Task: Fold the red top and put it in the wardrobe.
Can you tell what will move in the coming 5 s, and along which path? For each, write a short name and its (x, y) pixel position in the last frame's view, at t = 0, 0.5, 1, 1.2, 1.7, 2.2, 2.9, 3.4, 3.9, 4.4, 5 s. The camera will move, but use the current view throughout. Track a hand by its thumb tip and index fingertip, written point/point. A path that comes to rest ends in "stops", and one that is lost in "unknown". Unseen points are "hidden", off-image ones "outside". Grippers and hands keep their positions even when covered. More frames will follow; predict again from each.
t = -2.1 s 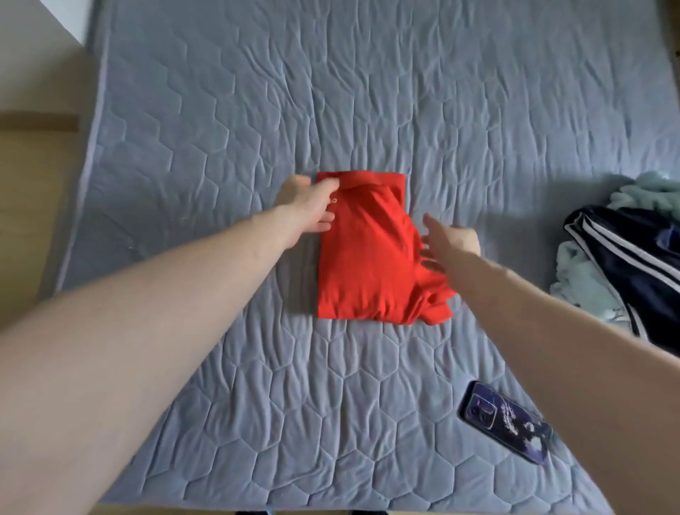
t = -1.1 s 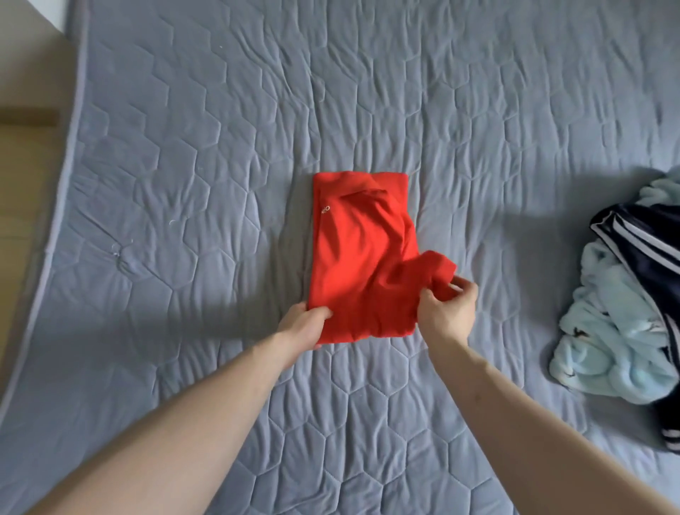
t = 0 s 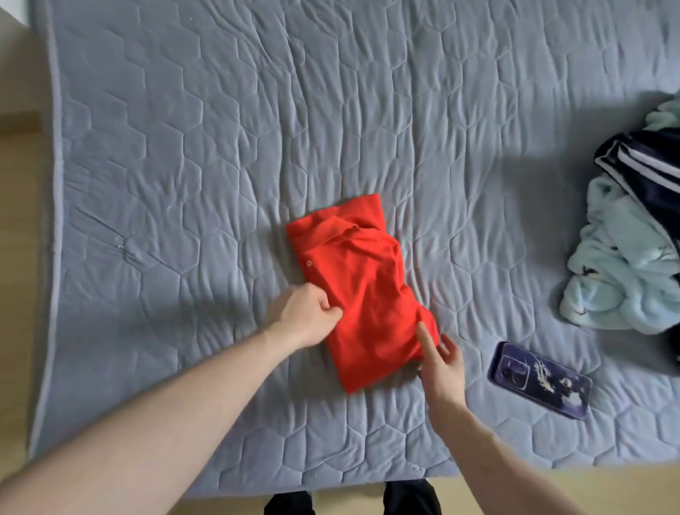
red top: (361, 294) (374, 303) (337, 360) (248, 477) hidden hidden hidden hidden hidden hidden hidden
left hand: (340, 310)/(323, 320) (352, 263)/(332, 239) (241, 361)/(247, 327) outside/(36, 460) unknown
right hand: (413, 324)/(429, 330) (415, 332)/(419, 325) (417, 342)/(416, 329) (402, 414)/(388, 380) unknown

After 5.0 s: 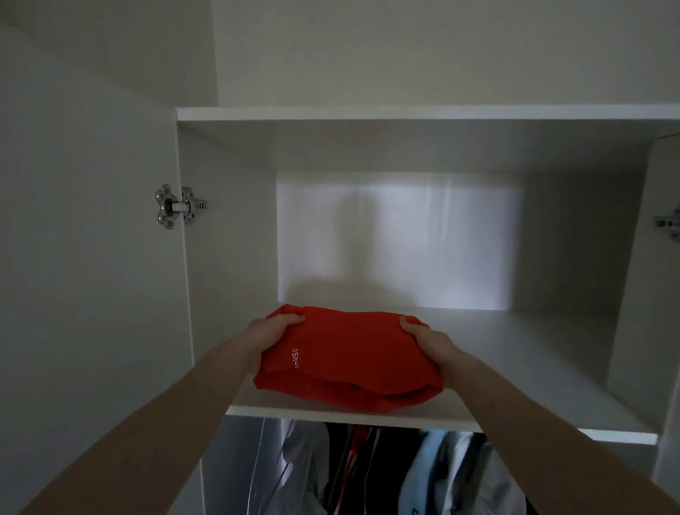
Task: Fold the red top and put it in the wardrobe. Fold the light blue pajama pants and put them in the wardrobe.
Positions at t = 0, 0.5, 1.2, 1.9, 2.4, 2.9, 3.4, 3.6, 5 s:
red top: (348, 357) (331, 360) (313, 346) (306, 345) (310, 342) (310, 342) hidden hidden hidden
left hand: (309, 321)/(298, 329) (298, 334)/(281, 307) (307, 350)/(300, 334) (294, 350)/(284, 334) (327, 438)/(329, 406) outside unknown
right hand: (395, 319)/(398, 334) (366, 333)/(392, 322) (334, 350)/(351, 329) (331, 362)/(353, 338) (380, 447)/(378, 410) outside unknown

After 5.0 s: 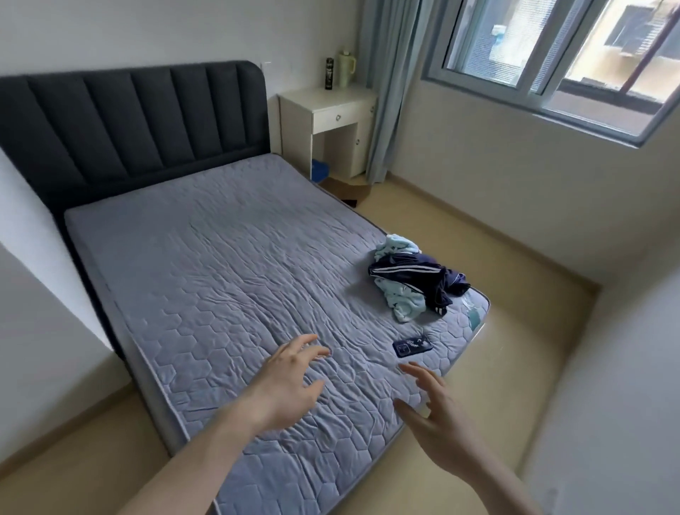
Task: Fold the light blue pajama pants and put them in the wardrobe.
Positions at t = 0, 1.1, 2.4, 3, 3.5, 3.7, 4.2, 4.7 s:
light blue pajama pants: (399, 294) (399, 294) (404, 270) (397, 197) (388, 204) (370, 212) (325, 219) (331, 301)
left hand: (323, 376)/(329, 346) (400, 275)/(394, 266) (404, 300)/(382, 291) (376, 168)/(380, 166) (392, 31)/(402, 36) (342, 77)/(330, 81) (383, 288)/(348, 292) (309, 217)/(309, 239)
right hand: (394, 403)/(395, 368) (446, 271)/(441, 264) (406, 258)/(406, 259) (418, 133)/(415, 131) (393, 177)/(395, 176) (378, 123)/(389, 129) (324, 54)/(326, 59) (379, 261)/(344, 240)

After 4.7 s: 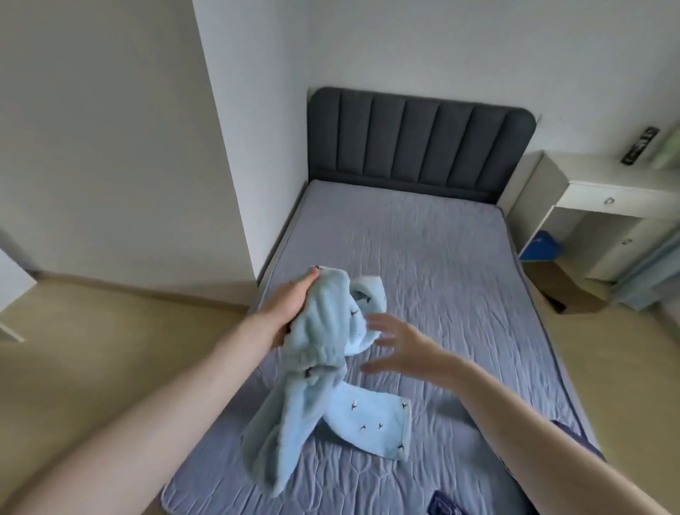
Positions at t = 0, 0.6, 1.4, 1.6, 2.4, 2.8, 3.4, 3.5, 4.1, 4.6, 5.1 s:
light blue pajama pants: (324, 366) (343, 410) (348, 401) (346, 398) (377, 237) (385, 170) (345, 369) (343, 380) (343, 404) (370, 393) (371, 393)
left hand: (323, 268)/(326, 290) (324, 344)/(288, 300) (338, 309)/(339, 320) (321, 326)/(307, 333) (279, 93)/(287, 106) (278, 63)/(284, 62) (278, 414)/(291, 408) (279, 443)/(291, 438) (303, 487)/(304, 463) outside (345, 434)/(351, 427)
right hand: (358, 369)/(364, 318) (386, 356)/(372, 365) (391, 428)/(388, 410) (423, 401)/(412, 394) (479, 138)/(476, 140) (516, 109)/(497, 91) (406, 426)/(393, 425) (402, 457)/(391, 459) outside (434, 500)/(426, 494) (393, 448)/(394, 443)

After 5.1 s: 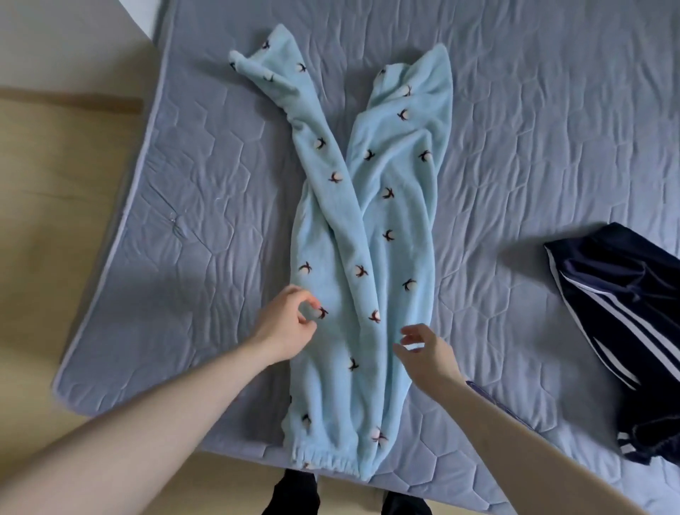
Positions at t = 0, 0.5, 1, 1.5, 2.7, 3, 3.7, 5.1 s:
light blue pajama pants: (359, 250) (361, 246) (382, 248) (377, 248) (386, 236) (386, 236) (377, 267) (404, 231)
left hand: (308, 323)/(317, 312) (341, 174)/(308, 175) (401, 152)/(408, 136) (380, 160)/(362, 132) (394, 194)/(372, 187) (358, 204)/(345, 210) (325, 428)/(321, 419) (379, 148)/(378, 166)
right hand: (396, 343)/(399, 332) (373, 295)/(380, 300) (418, 298)/(419, 314) (431, 270)/(460, 252) (435, 274)/(455, 250) (419, 268)/(454, 257) (370, 427)/(383, 421) (482, 189)/(477, 198)

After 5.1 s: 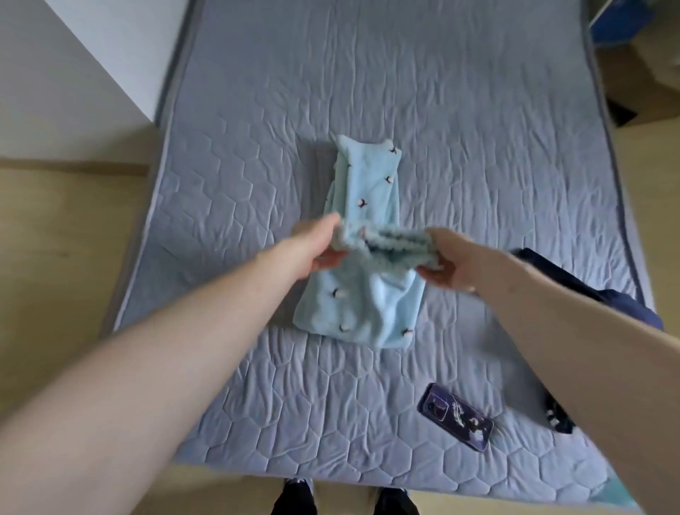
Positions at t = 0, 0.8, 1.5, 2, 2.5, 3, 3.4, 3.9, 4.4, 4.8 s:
light blue pajama pants: (363, 271) (363, 238) (368, 338) (358, 275) (358, 285) (354, 316) (309, 400) hidden hidden hidden
left hand: (342, 218)/(343, 230) (336, 275)/(320, 282) (336, 382)/(319, 382) (329, 257)/(304, 240) (366, 257)/(340, 218) (340, 302)/(326, 296) (267, 402)/(247, 361) unknown
right hand: (412, 239)/(410, 246) (382, 286)/(394, 299) (414, 377)/(428, 393) (389, 280)/(402, 277) (358, 314)/(368, 319) (377, 326)/(387, 317) (354, 390)/(373, 347) unknown

